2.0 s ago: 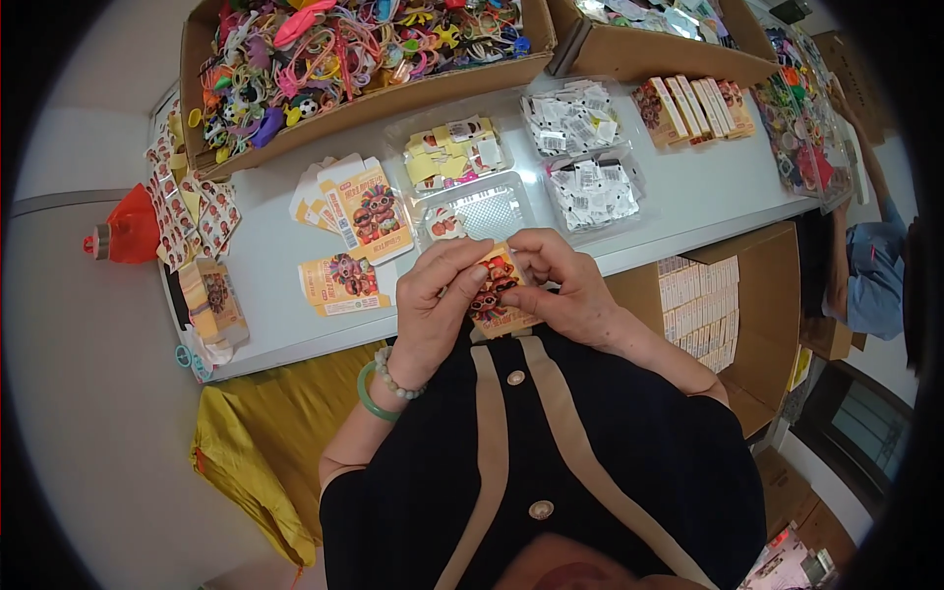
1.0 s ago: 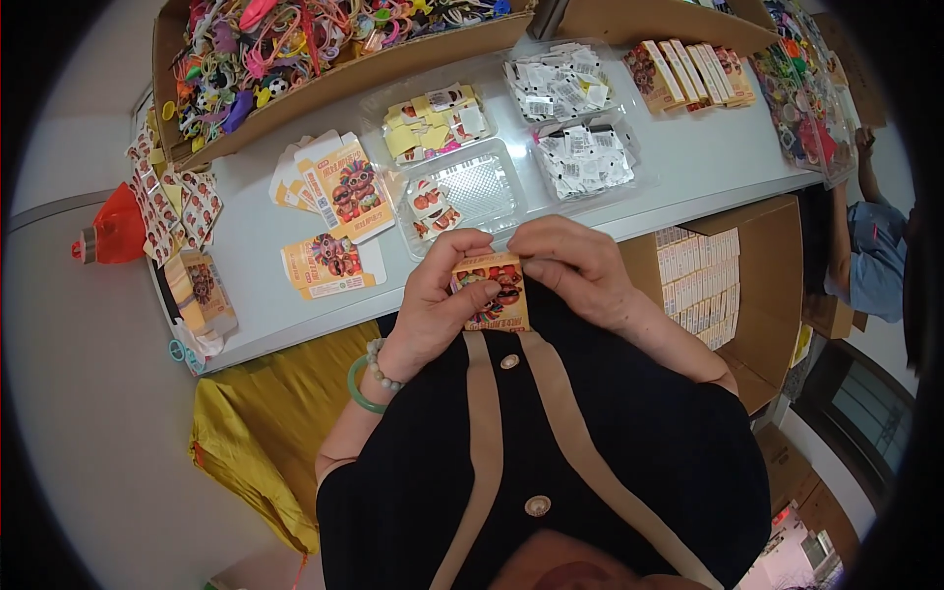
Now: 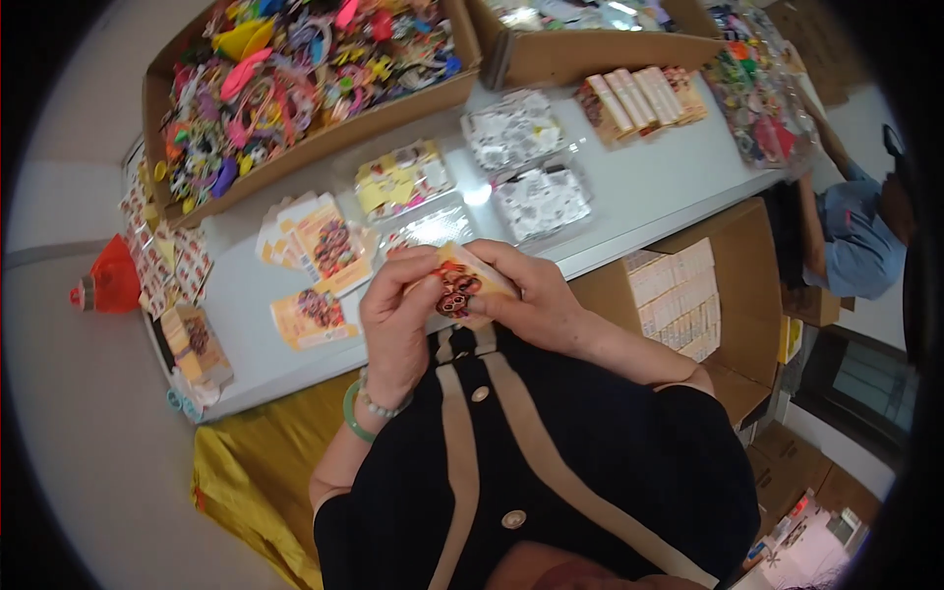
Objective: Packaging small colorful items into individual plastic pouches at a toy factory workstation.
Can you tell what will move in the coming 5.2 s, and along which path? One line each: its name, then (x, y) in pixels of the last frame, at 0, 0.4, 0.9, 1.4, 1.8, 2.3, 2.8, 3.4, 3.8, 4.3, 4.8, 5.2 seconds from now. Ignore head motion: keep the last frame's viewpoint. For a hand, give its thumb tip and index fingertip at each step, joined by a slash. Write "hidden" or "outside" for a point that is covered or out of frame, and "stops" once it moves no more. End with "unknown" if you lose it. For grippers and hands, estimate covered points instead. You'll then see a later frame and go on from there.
orange printed carton: (466, 283) (590, 96) (577, 104) (578, 112) stops
orange printed carton: (330, 245) (330, 245) (330, 245) (298, 265) (369, 335) (393, 324) (391, 347) (403, 316) (420, 330) (417, 335) (422, 337) (433, 339)
left hand: (434, 288)/(429, 263) (360, 287)/(360, 277) (349, 292)/(306, 289) (307, 289)/(297, 307) (366, 327)/(375, 281) (430, 358)/(436, 276) (354, 320)/(392, 273) (398, 302)/(384, 264) (407, 320)/(394, 303) (418, 321)/(387, 283) (426, 328)/(396, 274) (434, 334)/(414, 281)
right hand: (479, 305)/(472, 248) (599, 113)/(610, 96) (595, 116)/(598, 100) (506, 175)/(500, 164) (406, 303)/(392, 283) (444, 334)/(415, 327) (418, 315)/(402, 302) (429, 283)/(427, 259) (445, 299)/(436, 290) (443, 308)/(425, 293) (444, 298)/(417, 287) (446, 305)/(428, 292)

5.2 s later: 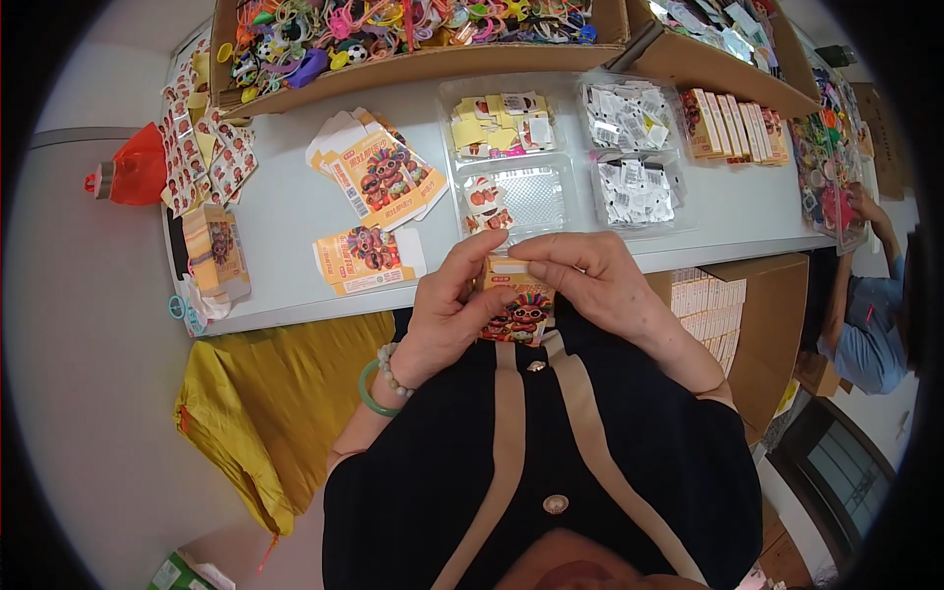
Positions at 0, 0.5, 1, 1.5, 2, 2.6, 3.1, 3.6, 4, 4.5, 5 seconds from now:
orange printed carton: (518, 302) (516, 303) (517, 305) (514, 309) (515, 311) (516, 306) (516, 303) (517, 302) (505, 288) (501, 281) (509, 283)
left hand: (507, 296)/(502, 234) (512, 296)/(501, 226) (517, 297)/(500, 223) (515, 295)/(498, 222) (517, 301)/(496, 220) (514, 296)/(497, 241) (514, 295)/(502, 258) (511, 294)/(503, 241) (494, 271)/(492, 229) (485, 261)/(472, 207) (507, 277)/(487, 206)
right hand: (534, 269)/(517, 251) (536, 272)/(509, 248) (524, 264)/(517, 253) (523, 273)/(518, 263) (520, 273)/(519, 267) (519, 268)/(513, 257) (528, 259)/(519, 253) (543, 273)/(516, 254) (543, 275)/(528, 232) (547, 265)/(528, 237) (532, 255)/(518, 241)

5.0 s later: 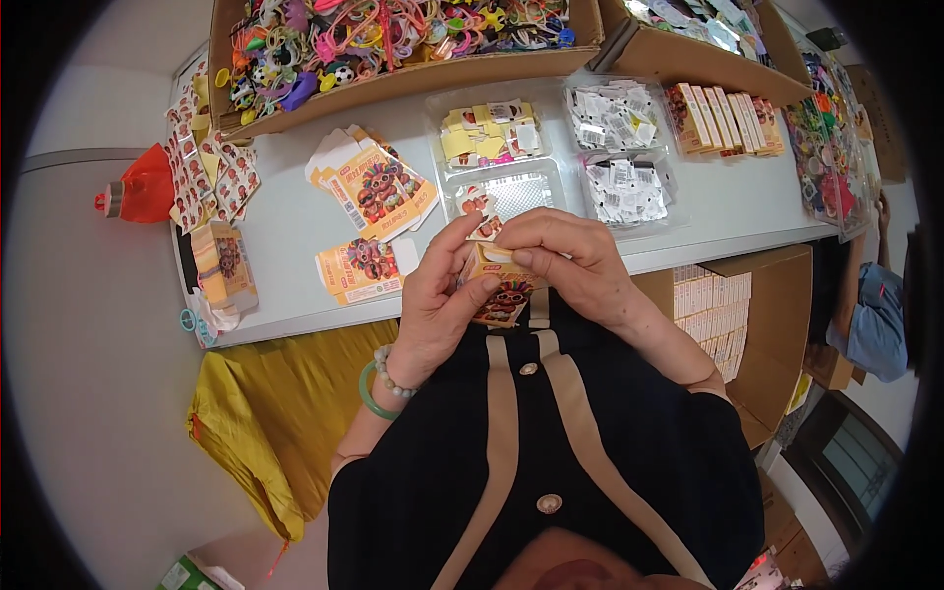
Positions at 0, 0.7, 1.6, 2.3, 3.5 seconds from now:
left hand: (496, 282)/(475, 214) (501, 285)/(484, 214) (507, 283)/(494, 213) (510, 274)/(495, 208) (482, 265)/(487, 233)
right hand: (520, 259)/(505, 246) (531, 265)/(494, 258) (525, 275)/(496, 255) (514, 269)/(487, 252) (522, 267)/(495, 242)

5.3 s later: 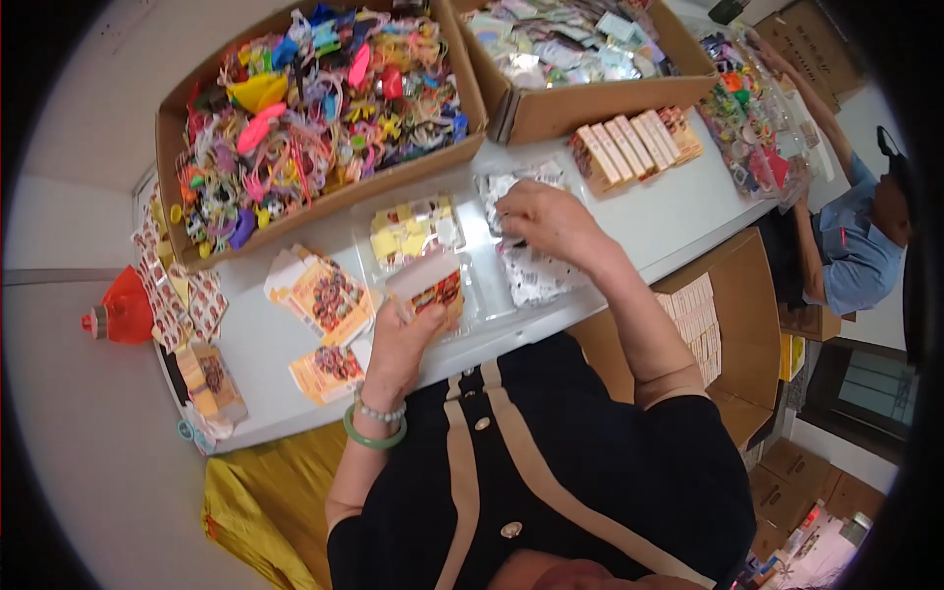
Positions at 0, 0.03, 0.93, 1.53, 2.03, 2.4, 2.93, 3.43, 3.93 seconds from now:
orange printed carton: (432, 291) (432, 282) (443, 286) (435, 284) (433, 319) (428, 321) (435, 298) (447, 303) (449, 296)
shiny grey-backed card: hidden hidden (541, 62) (548, 27) hidden hidden hidden hidden hidden
small clear packet with white label: hidden hidden hidden hidden hidden hidden hidden (542, 178) (491, 229)
left hand: (442, 301)/(440, 268) (442, 301)/(440, 267) (452, 298)/(449, 272) (449, 304)/(441, 268) (476, 336)/(476, 306) (432, 331)/(445, 293) (447, 313)/(451, 282) (461, 320)/(457, 287) (465, 314)/(465, 285)
right hand: (517, 209)/(513, 198) (518, 203)/(513, 190) (546, 44)/(554, 43) (573, 28)/(575, 30) (470, 326)/(457, 317) (488, 271)/(463, 251) (530, 188)/(532, 184) (542, 168)/(540, 170) (502, 218)/(505, 209)

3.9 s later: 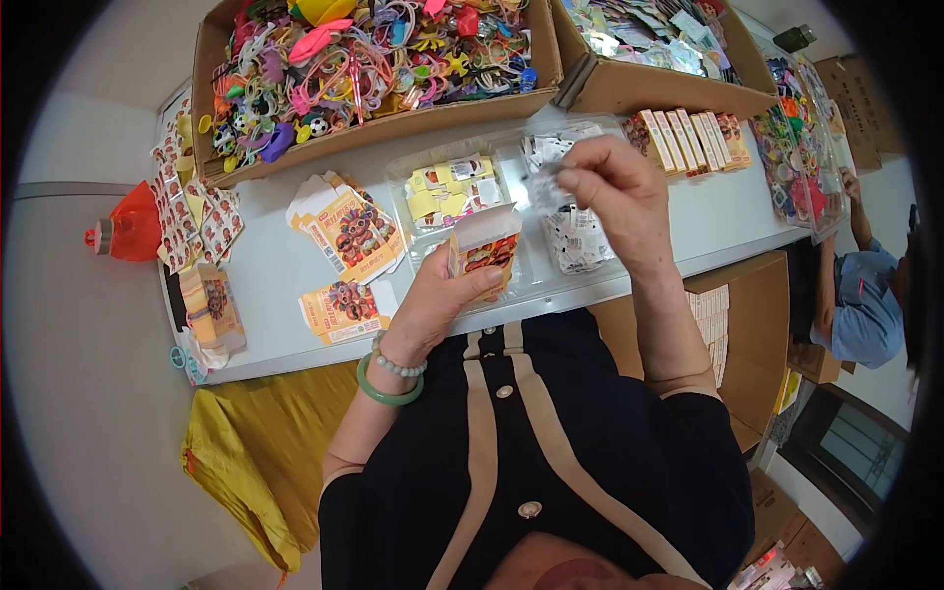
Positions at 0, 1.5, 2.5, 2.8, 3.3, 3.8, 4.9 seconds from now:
orange printed carton: (485, 252) (384, 262) (417, 273) (433, 270) (448, 272) (449, 267) (430, 251)
yellow-backed cartoon sticker: hidden (449, 256) (471, 260) (510, 226) (516, 241) hidden hidden
left hand: (501, 273)/(501, 245) (400, 279)/(399, 236) (439, 303)/(430, 251) (457, 302)/(442, 245) (468, 301)/(455, 247) (472, 303)/(463, 249) (450, 281)/(447, 241)
right hand: (560, 181)/(564, 173) (476, 272)/(470, 256) (490, 256)/(487, 249) (509, 237)/(503, 234) (532, 249)/(523, 238) (504, 192)/(478, 177) (507, 36)/(509, 36)

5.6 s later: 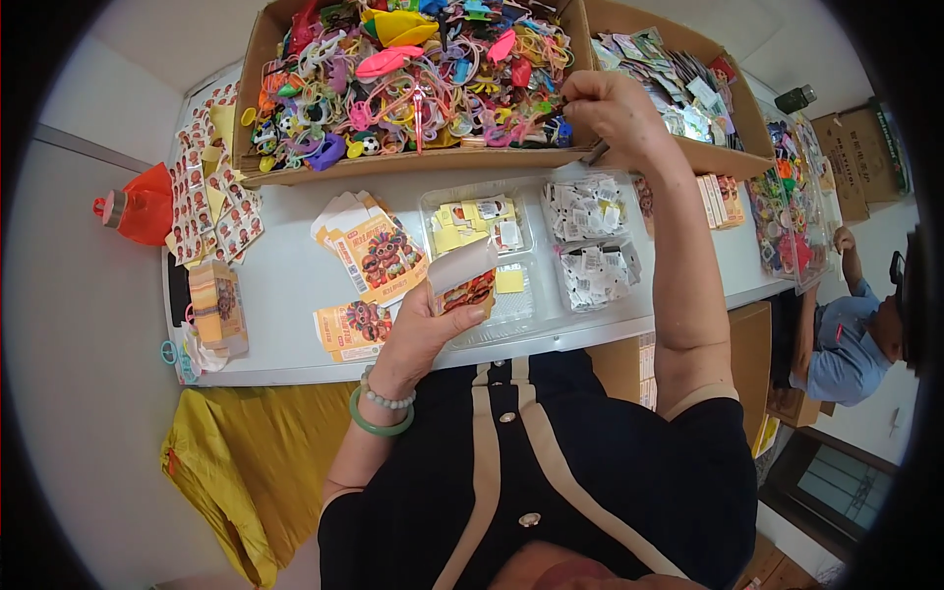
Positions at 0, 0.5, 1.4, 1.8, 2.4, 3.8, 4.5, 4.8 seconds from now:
orange printed carton: (463, 280) (464, 280) (463, 296) (459, 290) (478, 292) (464, 288) stops
black plastic toy: (559, 103) (543, 99) (464, 301) (459, 300) (483, 289) (474, 278) stops
beige hair tie with green charm: hidden hidden hidden hidden hidden (559, 93) (583, 80) (586, 74)
left hand: (484, 309)/(479, 271) (483, 312)/(479, 273) (492, 328)/(486, 265) (491, 323)/(484, 266) (495, 330)/(491, 270) (484, 321)/(476, 262) stops
right hand: (572, 107)/(572, 101) (568, 105)/(571, 104) (499, 298)/(491, 290) (499, 298)/(485, 286) (525, 281)/(511, 273) (565, 100)/(562, 97) (599, 67)/(586, 61) (584, 58)/(574, 56)

